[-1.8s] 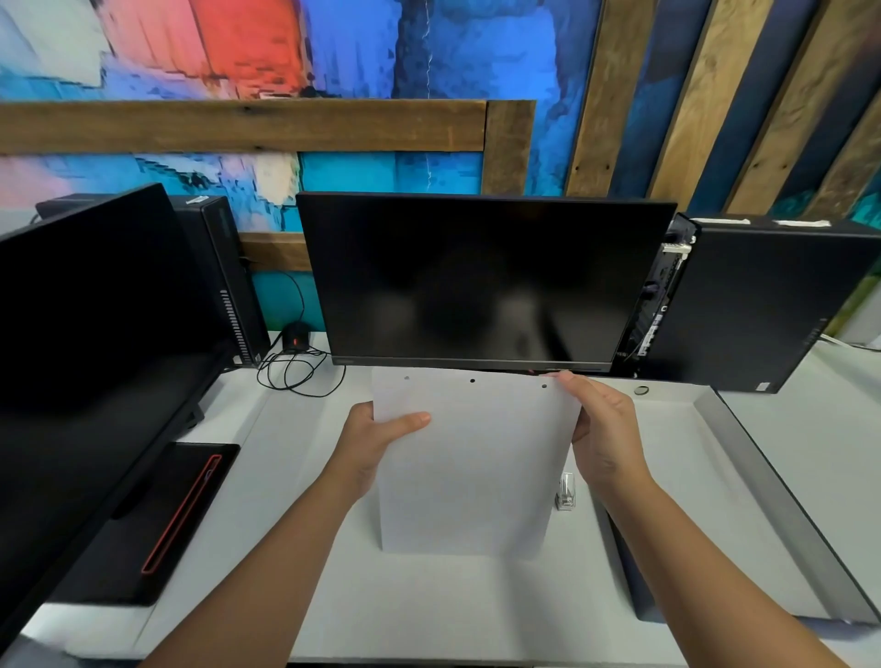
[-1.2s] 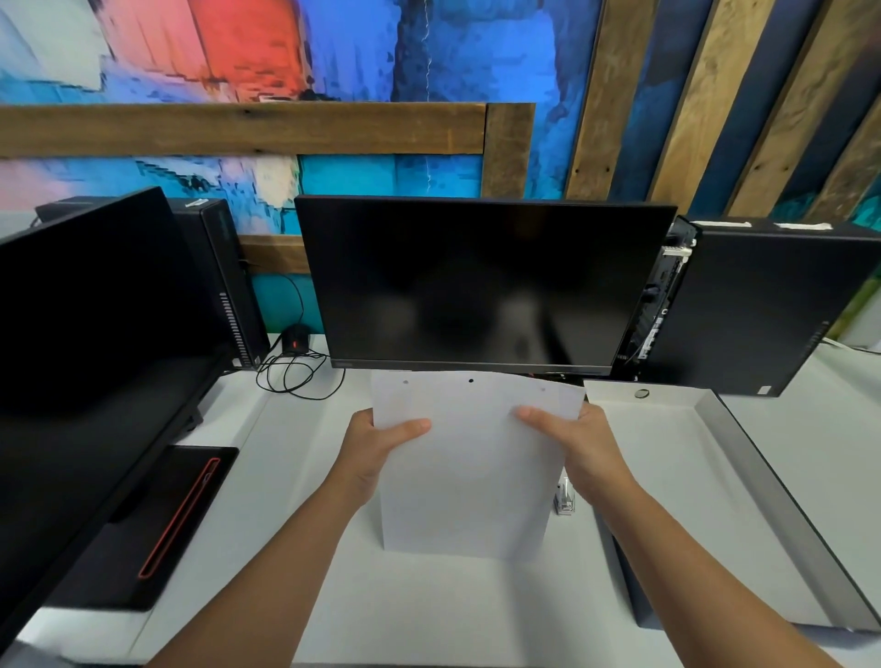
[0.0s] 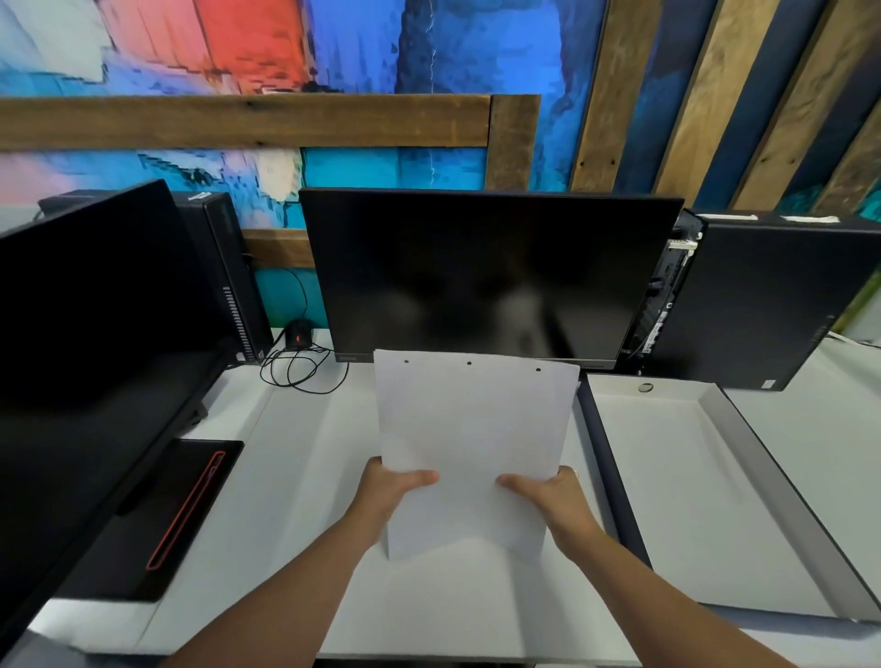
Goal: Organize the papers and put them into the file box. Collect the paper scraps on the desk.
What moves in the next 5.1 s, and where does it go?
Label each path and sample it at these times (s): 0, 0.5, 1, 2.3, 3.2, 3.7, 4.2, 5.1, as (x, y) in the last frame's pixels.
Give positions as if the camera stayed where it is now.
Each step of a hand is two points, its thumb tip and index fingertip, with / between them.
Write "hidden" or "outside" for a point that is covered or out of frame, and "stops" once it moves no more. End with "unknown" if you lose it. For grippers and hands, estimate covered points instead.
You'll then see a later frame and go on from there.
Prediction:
stack of white hole-punched paper: (471, 455) (467, 446) (516, 453) (700, 502) stops
left hand: (444, 482)/(430, 461) (438, 458)/(433, 442) (488, 459)/(481, 446) (648, 498)/(654, 487) (653, 479)/(649, 467) (574, 475)/(576, 471) (446, 464)/(448, 458) (393, 436)/(388, 417)
right hand: (499, 483)/(501, 468) (513, 457)/(511, 445) (577, 463)/(569, 447) (783, 519)/(759, 490) (739, 518)/(729, 494) (624, 472)/(614, 460) (515, 468)/(515, 450) (458, 447)/(461, 424)

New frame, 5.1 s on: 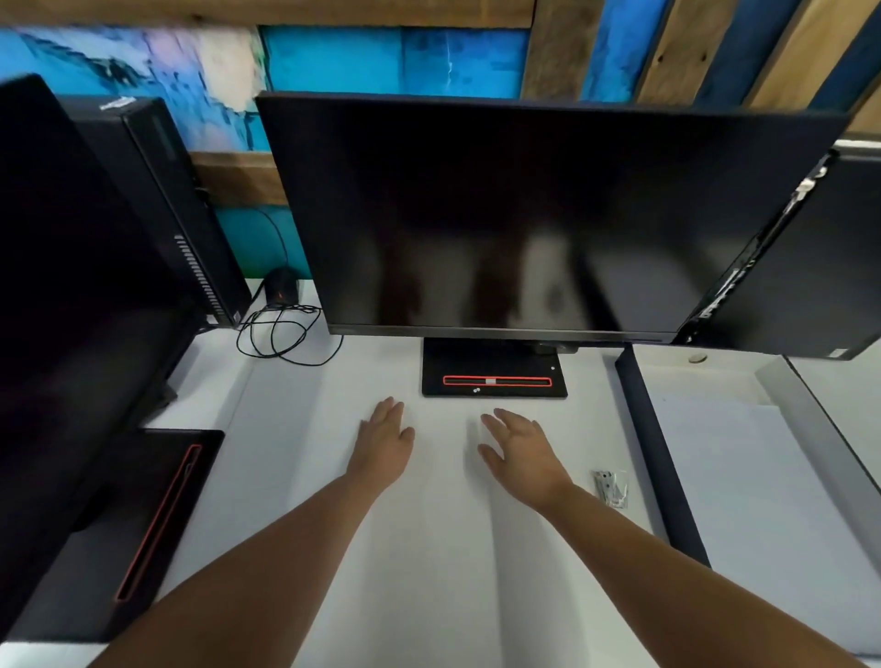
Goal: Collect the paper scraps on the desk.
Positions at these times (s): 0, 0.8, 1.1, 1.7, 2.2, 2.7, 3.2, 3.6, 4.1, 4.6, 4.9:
tiny white paper scraps: (476, 390) (476, 390) (476, 390) (476, 390) hidden hidden hidden (493, 409) hidden hidden hidden
left hand: (404, 423)/(396, 397) (429, 442)/(435, 416) (426, 438)/(430, 409) (428, 430)/(425, 400) (454, 448)/(459, 418) (457, 440)/(454, 406) (458, 442)/(451, 407) (458, 443)/(451, 408) (458, 444)/(451, 409) (467, 450)/(466, 423) (466, 448)/(469, 424)
right hand: (484, 441)/(485, 409) (469, 426)/(442, 394) (458, 422)/(435, 393) (458, 439)/(445, 418) (490, 417)/(474, 377) (486, 427)/(476, 397) (473, 438)/(468, 419) (474, 420)/(479, 396) (496, 433)/(485, 429) (507, 444)/(516, 416) (517, 442)/(527, 414)

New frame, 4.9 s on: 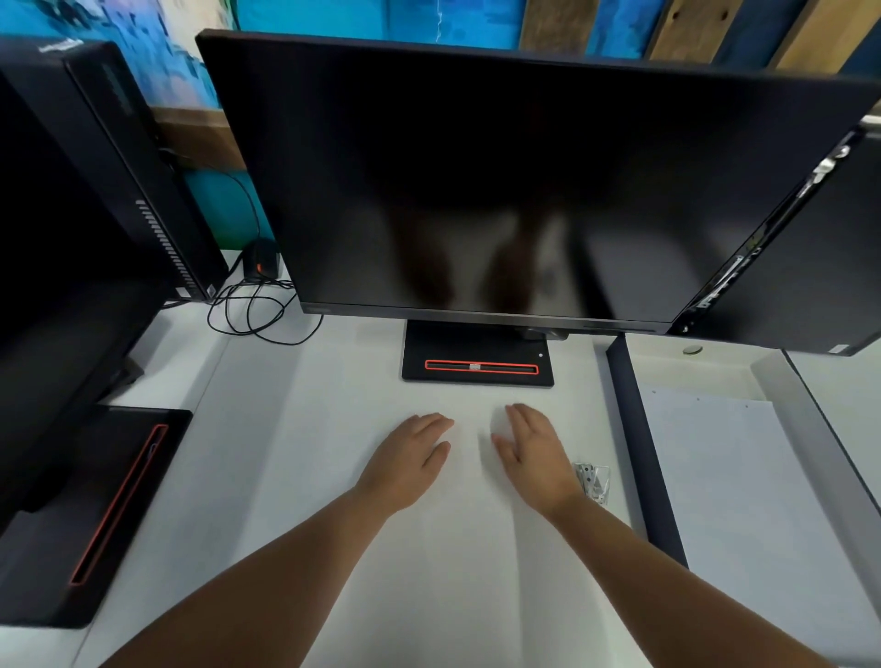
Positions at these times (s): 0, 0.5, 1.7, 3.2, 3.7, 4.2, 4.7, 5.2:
left hand: (443, 438)/(449, 412) (436, 442)/(436, 413) (437, 454)/(441, 445) (461, 475)/(462, 436) (449, 476)/(457, 438) (452, 494)/(453, 440) (455, 495)/(451, 448) (445, 493)/(450, 445)
right hand: (497, 432)/(510, 403) (485, 450)/(501, 411) (480, 458)/(475, 428) (519, 490)/(509, 463) (445, 496)/(465, 444) (493, 531)/(507, 451) (490, 483)/(492, 455) (481, 499)/(481, 503)

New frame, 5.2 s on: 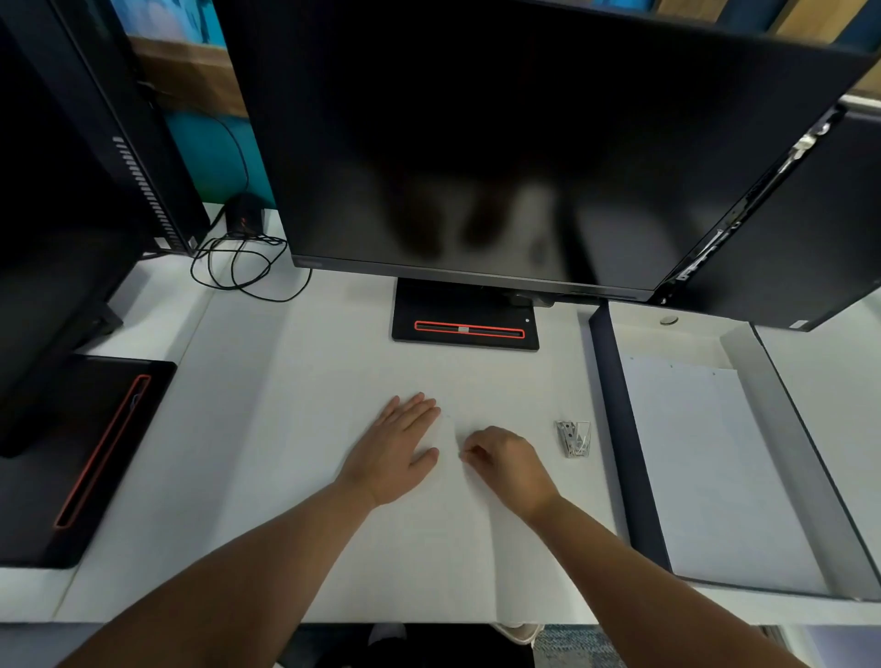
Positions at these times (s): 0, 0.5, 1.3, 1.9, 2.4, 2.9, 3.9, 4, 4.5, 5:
left hand: (434, 444)/(438, 402) (433, 444)/(437, 402) (433, 442)/(435, 404) (430, 434)/(432, 403) (394, 418)/(403, 392) (388, 422)/(390, 396) (429, 442)/(426, 403) (426, 441)/(434, 423) (433, 428)/(438, 430) (398, 434)/(366, 400)
right hand: (468, 451)/(468, 456) (490, 494)/(513, 436) (466, 463)/(512, 417) (465, 462)/(489, 413) (447, 439)/(440, 409) (464, 433)/(421, 406) (496, 430)/(468, 413) (488, 435)/(464, 424) (468, 435)/(458, 434) (463, 452)/(459, 416)

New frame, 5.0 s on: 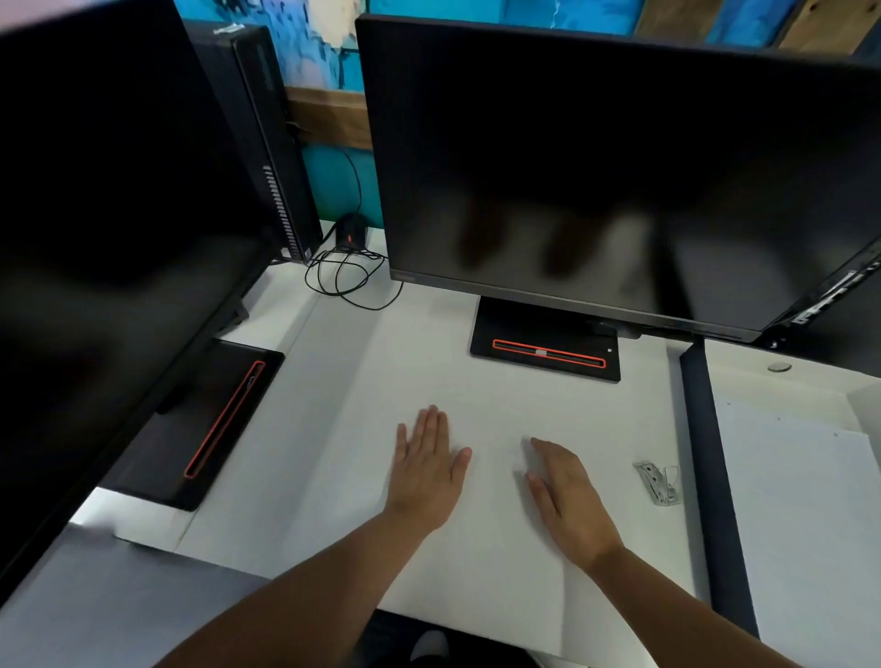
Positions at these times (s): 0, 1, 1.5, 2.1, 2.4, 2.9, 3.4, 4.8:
tiny white paper scraps: hidden hidden hidden hidden hidden hidden (473, 432) (543, 404)
left hand: (468, 444)/(440, 408) (471, 449)/(475, 437) (481, 443)/(486, 419) (491, 436)/(493, 411) (474, 407)/(489, 404) (465, 409)/(497, 413) (479, 401)/(504, 406) (555, 372)/(573, 378)
right hand: (531, 472)/(530, 436) (531, 489)/(534, 439) (522, 465)/(515, 446) (516, 456)/(509, 461) (524, 447)/(516, 457) (479, 449)/(469, 438) (495, 438)/(481, 433) (630, 374)/(614, 345)

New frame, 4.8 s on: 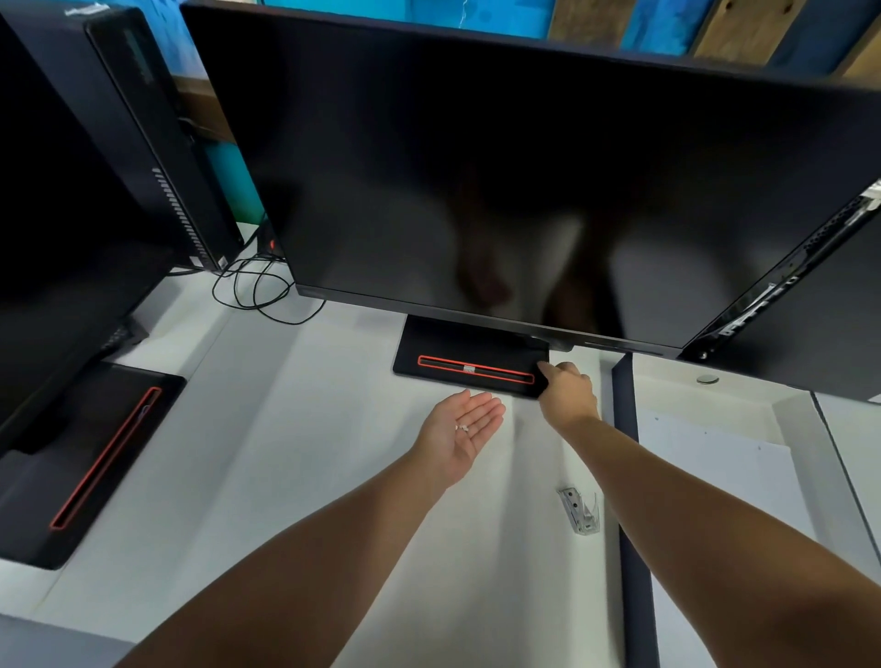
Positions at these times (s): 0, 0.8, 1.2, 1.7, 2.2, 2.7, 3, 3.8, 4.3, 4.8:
tiny white paper scraps: (461, 428) (456, 438) (432, 454) (343, 463) (340, 474) (353, 481) (372, 482) (372, 479) (319, 435) (307, 436)
left hand: (474, 395)/(494, 400) (452, 408)/(483, 412) (434, 425)/(464, 429) (348, 429)/(376, 431) (347, 439)/(374, 441) (359, 447)/(386, 452) (376, 452)/(404, 456) (376, 446)/(407, 446) (326, 401)/(355, 402) (316, 401)/(343, 401)
right hand: (558, 390)/(544, 359) (473, 432)/(463, 437) (482, 443)/(464, 434) (472, 546)/(446, 498) (398, 528)/(436, 487) (429, 514)/(429, 481) (423, 477)/(404, 459) (404, 470)/(394, 461) (354, 537)/(377, 489) (379, 537)/(408, 487)

